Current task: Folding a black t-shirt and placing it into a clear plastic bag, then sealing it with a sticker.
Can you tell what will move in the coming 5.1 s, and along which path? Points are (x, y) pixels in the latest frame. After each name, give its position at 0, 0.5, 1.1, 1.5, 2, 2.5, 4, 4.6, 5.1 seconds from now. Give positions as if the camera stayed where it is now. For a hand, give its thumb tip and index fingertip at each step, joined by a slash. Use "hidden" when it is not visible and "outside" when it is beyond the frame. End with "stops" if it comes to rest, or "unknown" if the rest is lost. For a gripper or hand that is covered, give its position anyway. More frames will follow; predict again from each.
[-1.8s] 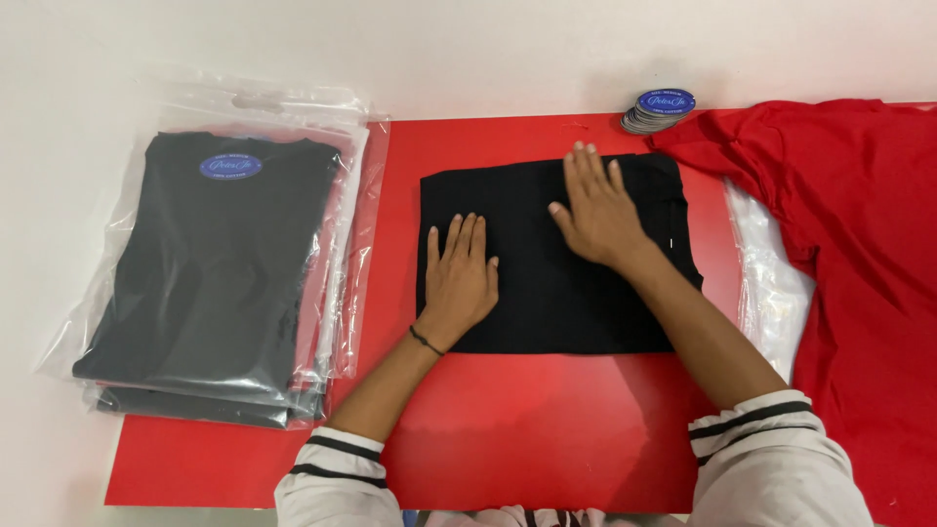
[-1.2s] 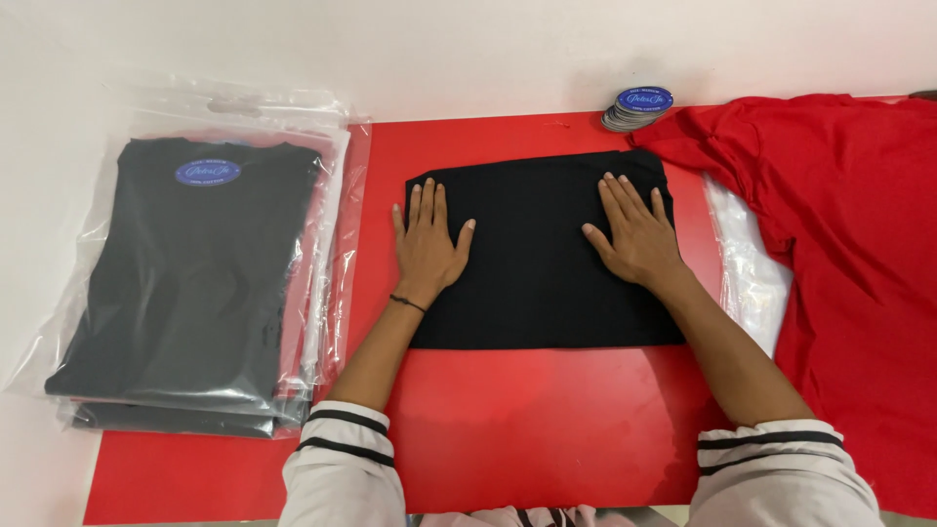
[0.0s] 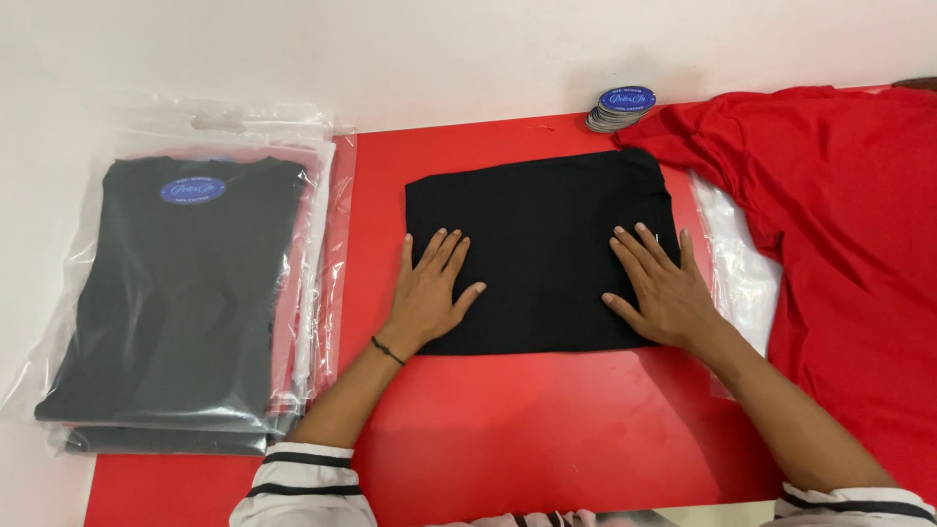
black t-shirt: (542, 255) (545, 255) (544, 253) (545, 252) (547, 282) (551, 301) (583, 248) stops
left hand: (484, 284)/(468, 241) (437, 194)/(437, 166) (438, 195)/(434, 175) (436, 192)/(434, 178) (436, 248)/(424, 236) (423, 333)/(434, 320) (538, 270)/(543, 224) (520, 281)/(526, 282) (519, 296)/(523, 276)
right hand: (605, 296)/(612, 242) (622, 174)/(610, 141) (611, 183)/(610, 154) (613, 183)/(616, 153) (682, 238)/(667, 221) (699, 327)/(665, 308) (603, 259)/(612, 202) (670, 272)/(663, 262) (680, 272)/(675, 257)

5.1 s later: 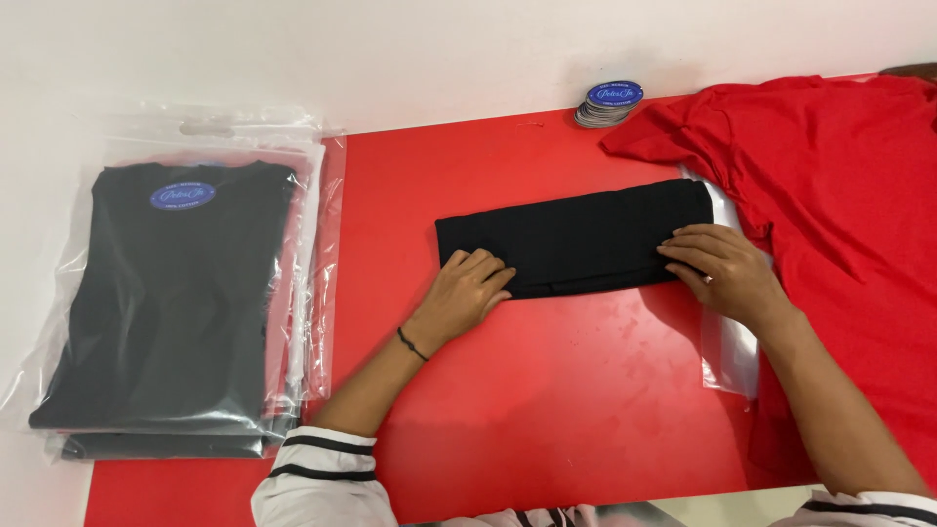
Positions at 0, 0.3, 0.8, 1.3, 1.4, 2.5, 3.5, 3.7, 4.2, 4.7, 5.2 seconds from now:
black t-shirt: (574, 242) (574, 240) (578, 247) (574, 250) (574, 249) (575, 244) (592, 220) (588, 225) (587, 231) (578, 231) (578, 231)
clear plastic bag: (731, 340) (731, 340) (731, 340) (731, 340) (731, 340) (731, 340) (731, 340) (731, 340) (784, 300) (755, 306) (676, 324)
left hand: (508, 292)/(512, 271) (508, 268)/(501, 279) (534, 254)/(541, 232) (539, 274)/(517, 219) (524, 274)/(498, 220) (519, 296)/(521, 242) (646, 285)/(658, 268) (660, 290)/(675, 274) (688, 302)/(694, 282) (718, 294)/(714, 260) (600, 278)/(621, 250)
right hand: (667, 263)/(661, 248) (687, 248)/(687, 250) (614, 236)/(609, 207) (591, 254)/(597, 199) (609, 248)/(625, 191) (618, 260)/(629, 201) (748, 312)/(771, 275) (771, 311)/(803, 276) (839, 290)/(830, 287) (768, 305)/(761, 297) (742, 290)/(738, 266)

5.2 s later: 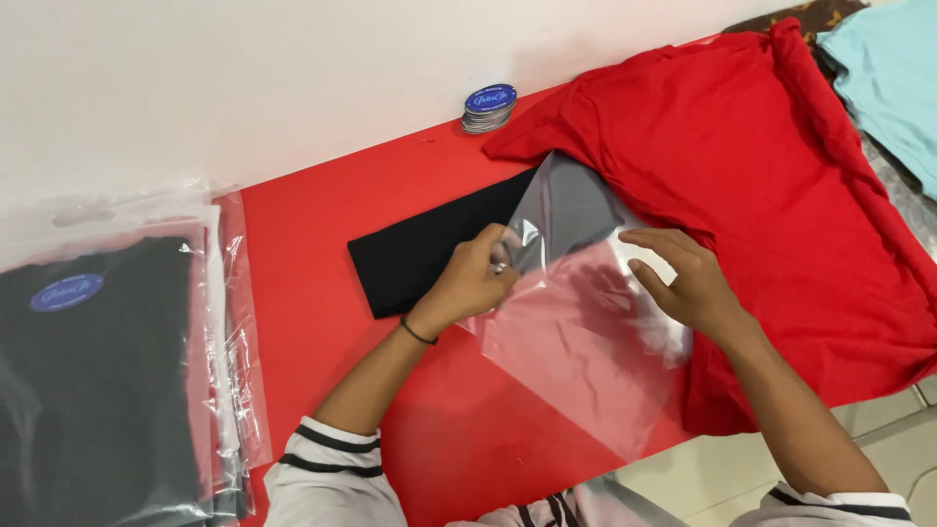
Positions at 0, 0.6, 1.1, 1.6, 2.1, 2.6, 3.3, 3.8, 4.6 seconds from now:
black t-shirt: (476, 231) (476, 231) (476, 231) (476, 231) (476, 231) (476, 231) (481, 240) (496, 244) (507, 242)
clear plastic bag: (578, 307) (422, 331) (333, 320) (334, 335) (324, 346) (323, 344) (294, 317) (247, 320) (231, 325)
left hand: (507, 278)/(521, 247) (331, 306)/(308, 249) (212, 274)/(205, 233) (356, 294)/(338, 254) (414, 291)/(419, 279) (413, 283)/(409, 281) (340, 289)/(333, 291) (302, 297)/(298, 298) (306, 301)/(298, 301)
right hand: (633, 261)/(624, 240) (541, 270)/(530, 244) (491, 291)/(482, 246) (472, 291)/(472, 267) (460, 292)/(462, 242) (451, 283)/(453, 259) (477, 221)/(470, 196) (467, 246)/(459, 209) (453, 226)/(436, 211)

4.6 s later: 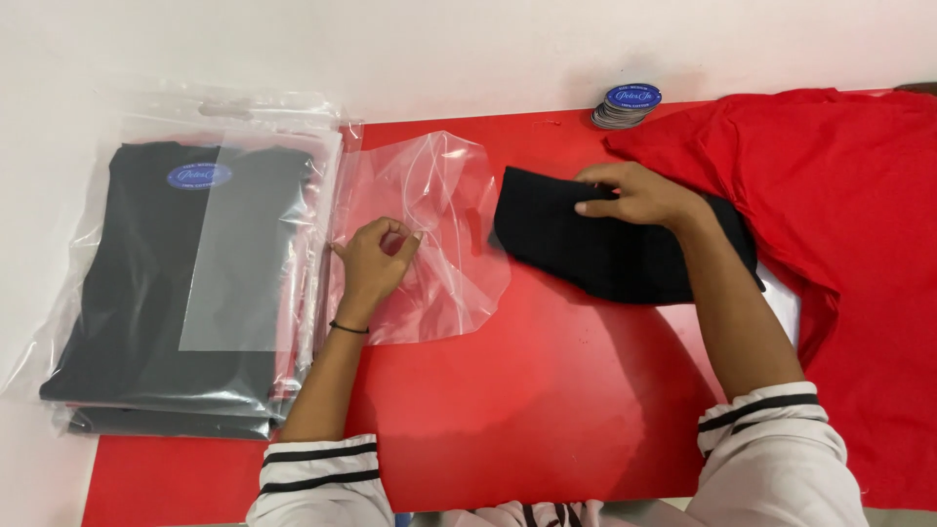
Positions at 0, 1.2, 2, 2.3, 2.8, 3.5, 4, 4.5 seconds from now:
black t-shirt: (625, 240) (578, 259) (552, 265) (532, 276) (523, 280) (494, 283) (465, 286) (460, 288)
clear plastic bag: (347, 244) (363, 243) (364, 255) (365, 255) (372, 253) (373, 255) (376, 255) (383, 259)
left hand: (423, 241)/(414, 240) (451, 243)/(430, 222) (473, 342)/(443, 254) (476, 339)/(444, 254) (483, 338)/(458, 254) (484, 341)/(461, 255) (483, 339)/(461, 256) (493, 341)/(474, 257)
right hand: (580, 209)/(564, 190) (503, 230)/(499, 209) (531, 239)/(532, 220) (523, 250)/(522, 224) (552, 254)/(551, 231) (562, 260)/(564, 240) (546, 261)/(545, 232) (543, 259)/(543, 240)

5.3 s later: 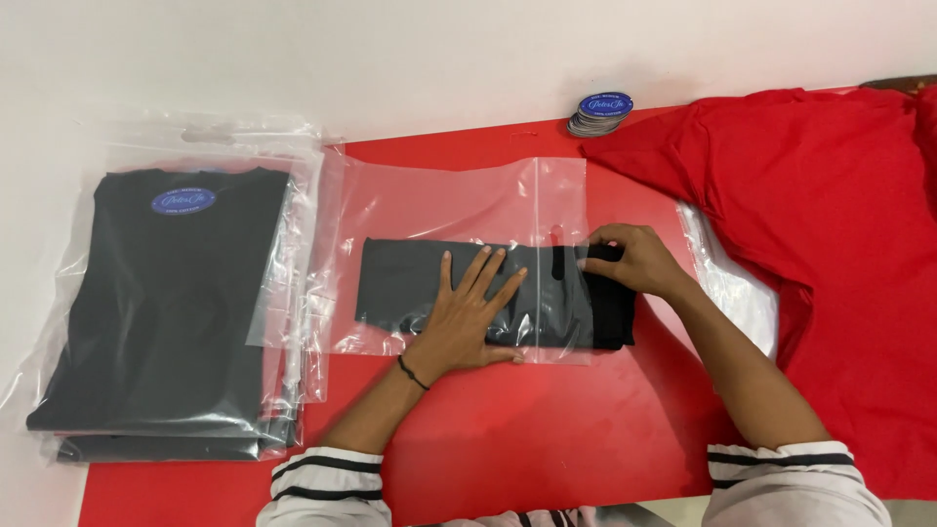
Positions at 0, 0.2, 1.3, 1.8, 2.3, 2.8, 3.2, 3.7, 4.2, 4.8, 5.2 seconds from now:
black t-shirt: (495, 294) (486, 294) (483, 290) (482, 287) (483, 281) (482, 285) (481, 286) (482, 283) (484, 276) (483, 277) (494, 287)
left hand: (525, 363)/(527, 271) (512, 363)/(519, 272) (560, 314)/(568, 289) (567, 268)/(565, 259) (521, 235)/(525, 246) (571, 300)/(549, 252) (512, 345)/(482, 269) (508, 335)/(466, 261) (485, 316)/(441, 257) (481, 317)/(436, 253) (450, 294)/(401, 253)
right hand: (580, 263)/(586, 246) (575, 263)/(579, 244) (612, 291)/(609, 285) (613, 245)/(605, 217) (618, 232)/(614, 202) (578, 276)/(580, 248) (573, 290)/(564, 271) (574, 220)/(571, 208) (584, 202)/(601, 167) (564, 277)/(559, 255) (557, 293)/(549, 265)

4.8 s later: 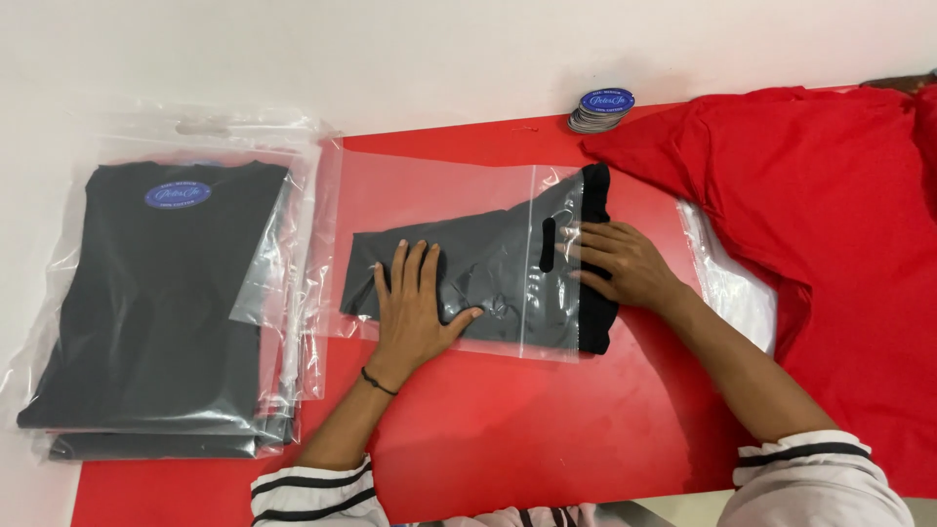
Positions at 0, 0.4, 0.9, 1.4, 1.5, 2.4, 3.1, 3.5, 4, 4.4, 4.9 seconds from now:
black t-shirt: (483, 274) (494, 283) (492, 284) (488, 281) (490, 281) (491, 265) (531, 292) (530, 291) (531, 290) (529, 293) (523, 311)
clear plastic bag: (417, 250) (439, 249) (436, 254) (429, 251) (430, 251) (430, 246) (468, 265) (468, 268) (469, 268) (469, 270) (472, 279)
left hand: (481, 314)/(436, 248) (450, 291)/(401, 248) (448, 299)/(392, 253) (419, 288)/(386, 253) (420, 288)/(384, 255) (424, 288)/(384, 256) (449, 306)/(415, 263) (451, 309)/(417, 263) (452, 310)/(416, 262) (400, 285)/(373, 250) (349, 270)/(340, 242)
right hand: (565, 274)/(560, 251) (558, 290)/(551, 261) (521, 283)/(506, 270) (485, 285)/(488, 241) (483, 281)/(484, 235) (458, 222)/(465, 191) (492, 250)/(491, 219) (473, 230)/(483, 192) (471, 233)/(486, 189) (457, 260)/(457, 198) (441, 288)/(440, 214)

